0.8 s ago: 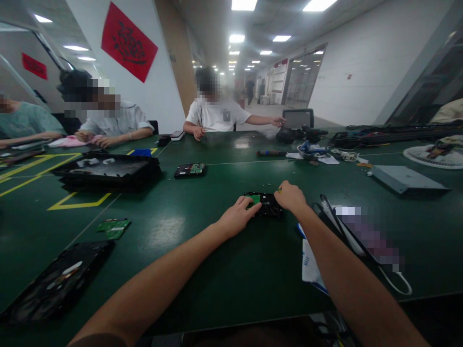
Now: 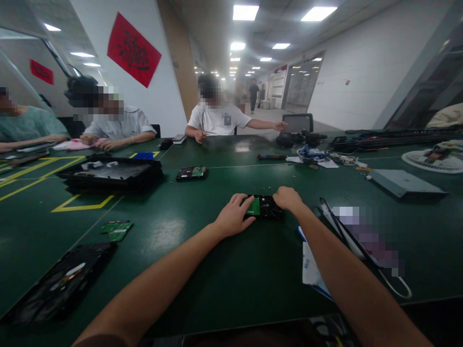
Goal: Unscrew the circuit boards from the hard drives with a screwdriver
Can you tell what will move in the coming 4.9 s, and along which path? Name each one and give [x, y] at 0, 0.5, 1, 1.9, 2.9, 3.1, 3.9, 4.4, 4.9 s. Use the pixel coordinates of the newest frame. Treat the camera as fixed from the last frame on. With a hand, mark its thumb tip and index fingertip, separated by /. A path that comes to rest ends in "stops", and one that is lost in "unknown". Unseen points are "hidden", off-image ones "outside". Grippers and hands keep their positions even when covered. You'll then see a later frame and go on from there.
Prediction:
black hard drive with green circuit board: [263, 206] [250, 205] [237, 201] [239, 198] [241, 200] [241, 197] [244, 198] stops
left hand: [255, 218]/[256, 196] [247, 219]/[238, 187] [240, 209]/[222, 188] [242, 207]/[226, 190] [229, 201]/[229, 194] [228, 200]/[228, 194] [230, 201]/[232, 194] [239, 201]/[237, 192] [249, 211]/[247, 194]
right hand: [275, 195]/[278, 196] [266, 189]/[265, 192] [271, 187]/[270, 183] [266, 189]/[263, 188] [271, 188]/[271, 187] stops

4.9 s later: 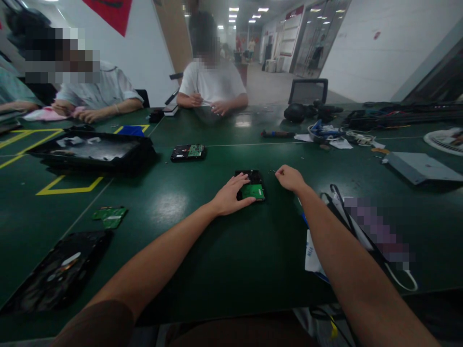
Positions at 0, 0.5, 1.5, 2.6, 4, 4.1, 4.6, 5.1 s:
yellow and black screwdriver: hidden [285, 178] [281, 189] [285, 191] [277, 189] [276, 187] [271, 185] [270, 184]
black hard drive with green circuit board: [250, 186] [250, 187] [244, 186] [251, 191] [250, 193] [250, 194] [248, 197] [249, 198]
left hand: [254, 200]/[252, 181] [254, 210]/[248, 178] [254, 195]/[237, 169] [234, 196]/[241, 166] [243, 197]/[244, 172] [243, 198]/[245, 172] [240, 200]/[247, 175] [240, 200]/[248, 177]
right hand: [277, 173]/[277, 174] [275, 175]/[275, 176] [266, 180]/[266, 180] [268, 181]/[269, 183] [261, 181]/[262, 183] [261, 182]/[262, 183] [259, 185]/[259, 185] [258, 185]/[258, 186]

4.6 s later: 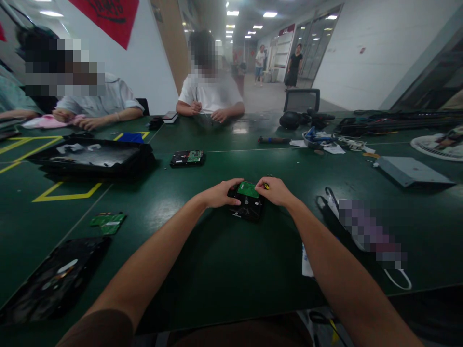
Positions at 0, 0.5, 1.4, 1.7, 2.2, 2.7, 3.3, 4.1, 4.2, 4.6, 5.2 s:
yellow and black screwdriver: [268, 188] [268, 188] [280, 193] [278, 174] [275, 165] [273, 165] [272, 169] [271, 171] [271, 170] [273, 169] [275, 169]
black hard drive with green circuit board: [247, 200] [247, 201] [248, 200] [247, 201] [247, 202] [247, 203] [247, 203] [247, 203] [247, 203] [252, 204] [256, 205]
left hand: [239, 203]/[246, 179] [239, 203]/[246, 181] [251, 204]/[247, 174] [251, 204]/[247, 176] [251, 206]/[244, 181] [252, 206]/[242, 181] [250, 203]/[243, 179] [244, 200]/[247, 185] [244, 200]/[247, 185] [249, 201]/[251, 186] [251, 199]/[252, 185]
right hand: [256, 188]/[257, 189] [256, 189]/[256, 190] [267, 177]/[268, 178] [272, 167]/[271, 159] [270, 159]/[277, 151] [269, 161]/[275, 147] [267, 172]/[280, 155] [266, 174]/[276, 154] [266, 173]/[276, 153] [270, 175]/[279, 152] [271, 174]/[281, 154]

